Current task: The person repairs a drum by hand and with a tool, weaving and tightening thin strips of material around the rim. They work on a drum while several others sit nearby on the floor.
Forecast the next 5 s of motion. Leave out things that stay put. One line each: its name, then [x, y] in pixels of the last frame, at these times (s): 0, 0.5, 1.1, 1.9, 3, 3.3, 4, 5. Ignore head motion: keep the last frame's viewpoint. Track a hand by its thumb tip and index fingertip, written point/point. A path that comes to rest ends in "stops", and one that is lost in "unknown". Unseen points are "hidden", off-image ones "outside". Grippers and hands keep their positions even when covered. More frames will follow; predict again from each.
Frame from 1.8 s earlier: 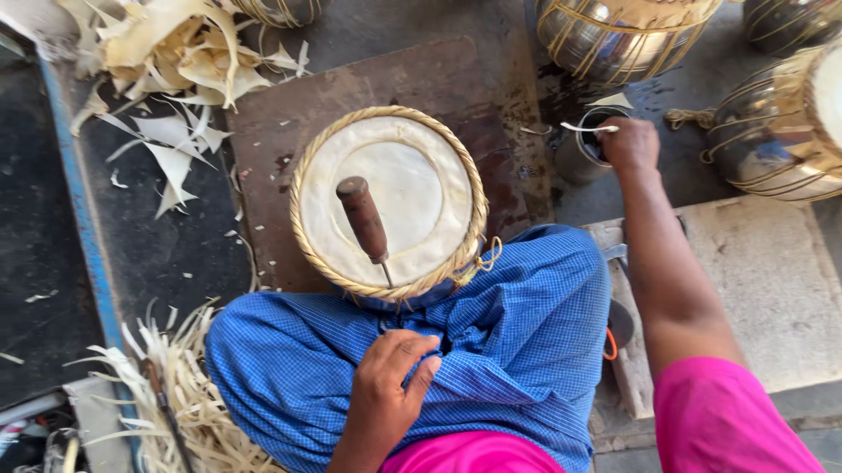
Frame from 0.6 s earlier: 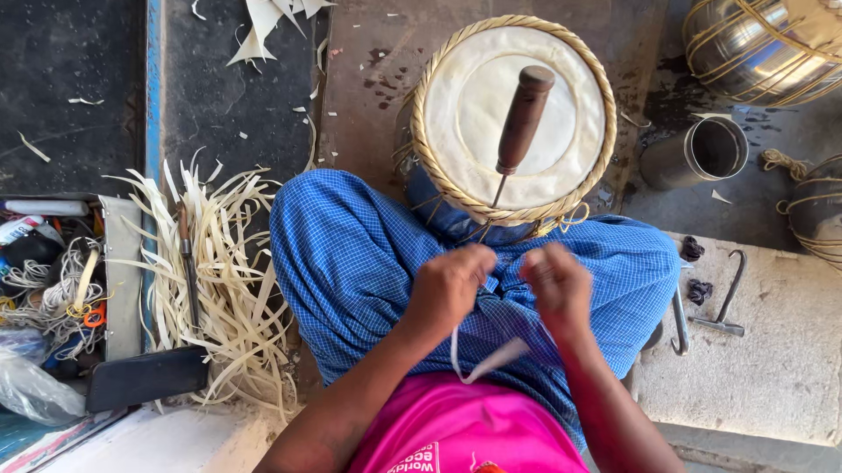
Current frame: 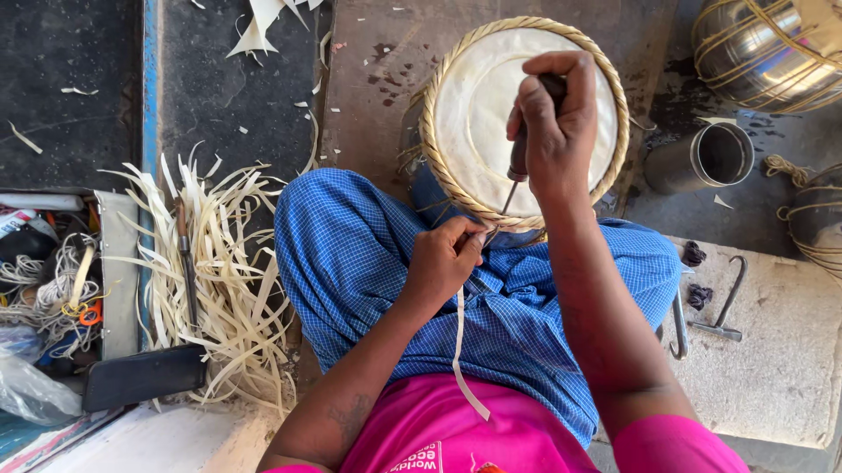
awl with brown wooden handle: [525, 142] [532, 153] [544, 163] [736, 72] [523, 354] stops
thin cream rawhide strip: [459, 335] [457, 339] [455, 335] [496, 287] [565, 203] [522, 227] [579, 248] [571, 155]
left hand: [482, 233]/[484, 229] [486, 238]/[485, 235] [494, 237]/[472, 236] [501, 235]/[527, 225] [485, 263]/[469, 262] [478, 271]/[480, 271] [493, 252]/[491, 260] [491, 242]/[490, 242]
right hand: [527, 77]/[530, 65] [543, 92]/[540, 84] [590, 95]/[570, 98] [775, 132]/[751, 89] [550, 208]/[551, 207] [518, 224]/[528, 220] [533, 217]/[534, 219] [559, 320]/[556, 309]

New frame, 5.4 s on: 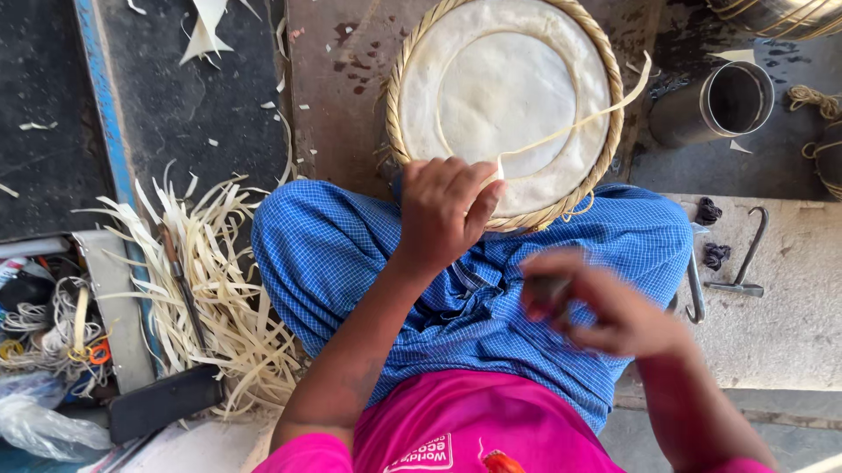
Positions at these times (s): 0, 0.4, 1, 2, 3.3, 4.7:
awl with brown wooden handle: [553, 300] [618, 156] [495, 106] [533, 164] stops
thin cream rawhide strip: hidden hidden hidden hidden [531, 274] [761, 112]
left hand: [501, 182]/[492, 166] [494, 180]/[495, 152] [479, 174]/[484, 141] [196, 201]/[194, 192] [496, 280]/[492, 285] [480, 301]/[478, 285]
right hand: [568, 332]/[532, 270] [662, 122]/[700, 93] [491, 67]/[468, 75] [623, 158]/[618, 163] [515, 310]/[524, 253] [773, 116]/[781, 123]

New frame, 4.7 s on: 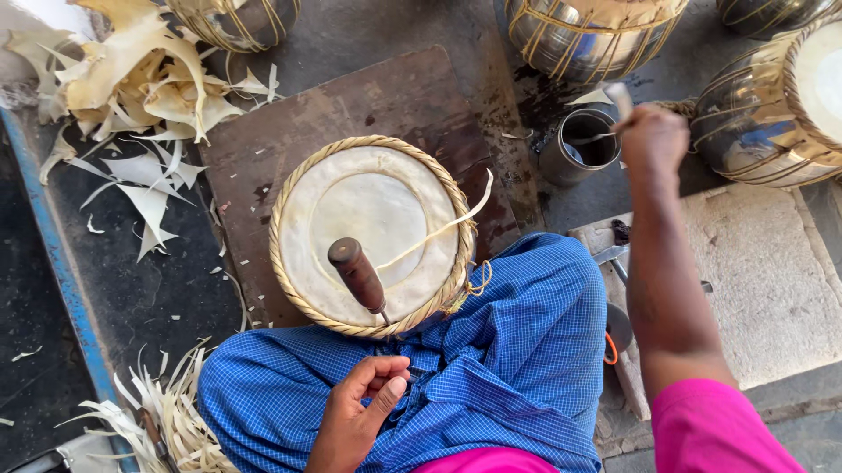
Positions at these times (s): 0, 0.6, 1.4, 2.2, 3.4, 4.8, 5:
thin cream rawhide strip: [605, 118] [557, 208] [413, 358] [354, 360] [445, 384] [396, 432] [406, 443]
left hand: [404, 380]/[406, 364] [462, 328]/[471, 312] [372, 336]/[405, 325] [270, 321]/[296, 305] outside [401, 326]/[397, 318] [400, 320]/[400, 313]
right hand: [615, 118]/[626, 120] [589, 249]/[609, 260] [425, 366]/[422, 376] [464, 398]/[451, 413] [481, 305]/[467, 298] [440, 352]/[424, 333] [368, 247]/[380, 195]

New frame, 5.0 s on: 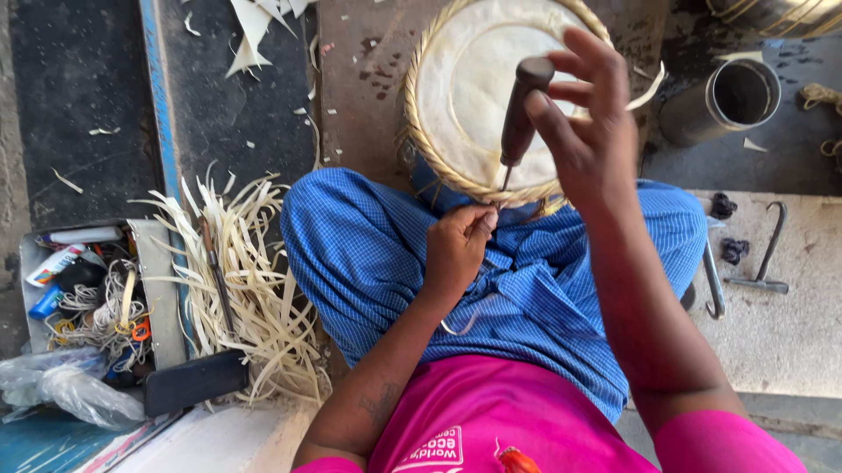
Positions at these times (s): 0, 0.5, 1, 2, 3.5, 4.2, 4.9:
awl with brown wooden handle: [521, 121] [550, 125] [543, 127] [681, 10] [515, 318] [515, 318] [501, 323]
thin cream rawhide strip: [460, 328] [469, 299] [469, 259] [529, 200] [547, 183] [574, 128] [595, 75]
left hand: [495, 215]/[494, 209] [499, 209]/[475, 199] [513, 227]/[526, 195] [495, 219]/[520, 215] [516, 210]/[500, 211] [506, 213]/[503, 221] [456, 283]/[438, 250]
right hand: [537, 110]/[577, 53] [608, 67]/[563, 65] [564, 109]/[579, 61] outside [526, 180]/[545, 139] [535, 168]/[587, 106] [510, 329]/[501, 305]

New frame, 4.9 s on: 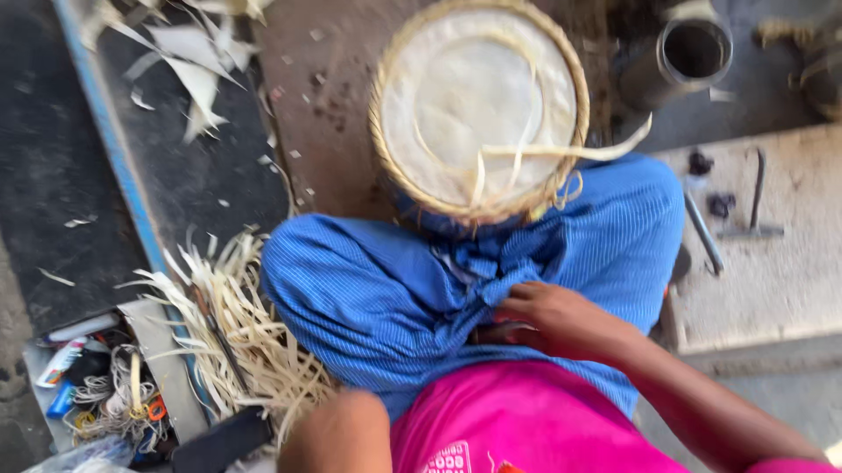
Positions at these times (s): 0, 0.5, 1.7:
awl with brown wooden handle: [503, 334] [523, 317] [507, 103]
left hand: [435, 333]/[410, 306] [454, 316]/[423, 285] [500, 207]/[483, 197]
right hand: [513, 337]/[500, 315] [543, 336]/[516, 299] [498, 86]/[517, 59]

